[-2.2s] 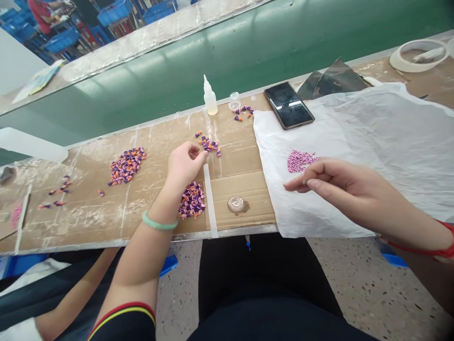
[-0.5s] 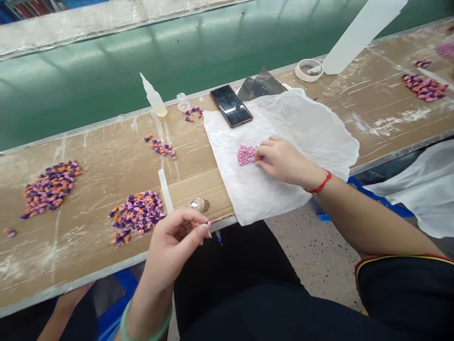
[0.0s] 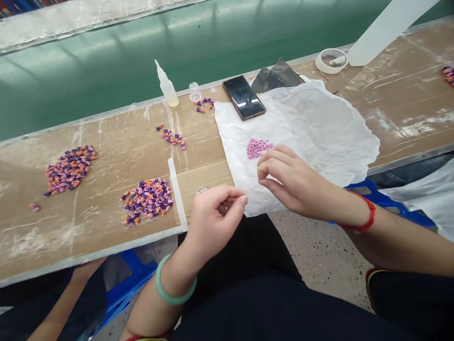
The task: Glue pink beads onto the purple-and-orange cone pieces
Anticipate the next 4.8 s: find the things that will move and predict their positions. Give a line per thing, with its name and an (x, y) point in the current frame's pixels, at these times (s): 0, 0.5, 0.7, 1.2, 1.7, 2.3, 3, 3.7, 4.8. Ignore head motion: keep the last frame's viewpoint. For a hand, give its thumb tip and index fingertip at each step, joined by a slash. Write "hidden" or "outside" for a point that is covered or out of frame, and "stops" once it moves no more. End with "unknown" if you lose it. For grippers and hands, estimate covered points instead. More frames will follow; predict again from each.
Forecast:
purple-and-orange cone piece: (240, 199) (244, 204) (243, 207) (218, 212) (193, 219) (178, 217) (178, 227) (181, 224) (156, 140)
small pink bead: (259, 181) (248, 201) (247, 203) (232, 200) (200, 189) (194, 198) (188, 222) (187, 220) hidden
left hand: (245, 199)/(247, 208) (248, 202)/(246, 212) (245, 206)/(242, 213) (217, 205)/(218, 211) (196, 220)/(196, 221) (184, 220)/(179, 218) (183, 234)/(176, 229) (184, 231)/(179, 227) (154, 145)/(159, 143)
right hand: (261, 178)/(264, 186) (254, 197)/(256, 209) (251, 198)/(257, 208) (239, 199)/(244, 209) (207, 189)/(213, 195) (196, 199)/(203, 203) (189, 220)/(199, 227) (193, 218)/(198, 230) (248, 160)/(242, 167)

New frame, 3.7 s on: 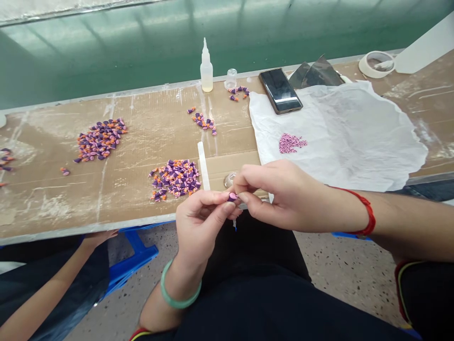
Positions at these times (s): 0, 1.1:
purple-and-orange cone piece: (232, 197) (189, 121)
left hand: (236, 203)/(228, 200) (186, 126)/(190, 124)
right hand: (243, 194)/(248, 205) (296, 147)/(286, 154)

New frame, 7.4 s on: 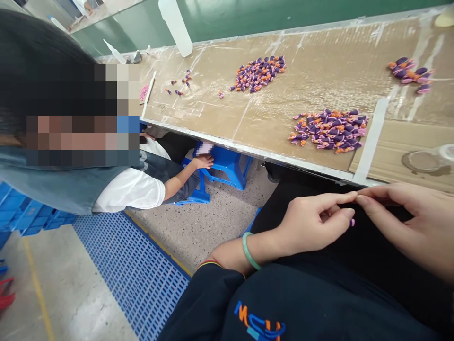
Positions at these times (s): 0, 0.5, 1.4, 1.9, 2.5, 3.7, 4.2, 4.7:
purple-and-orange cone piece: (352, 221) (355, 215) (328, 215) (337, 204) (364, 211) (388, 205) (379, 189) (384, 183)
left hand: (353, 214)/(359, 195) (360, 210)/(364, 210) (323, 204)/(320, 210) (332, 199)/(335, 207) (369, 199)/(360, 208) (383, 197)/(382, 207) (390, 190)/(381, 191) (394, 185)/(384, 188)

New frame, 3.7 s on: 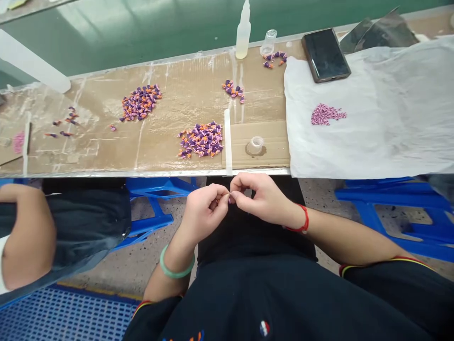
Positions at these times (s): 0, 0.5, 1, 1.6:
purple-and-orange cone piece: (231, 199) (228, 187) (232, 180) (234, 165)
small pink bead: hidden (269, 157) (257, 134) (253, 143)
left hand: (226, 195)/(228, 202) (232, 186)/(230, 187) (236, 180)/(234, 183) (239, 166)/(233, 170)
right hand: (234, 195)/(236, 200) (272, 155)/(274, 164) (263, 136)/(269, 140) (254, 141)/(263, 146)

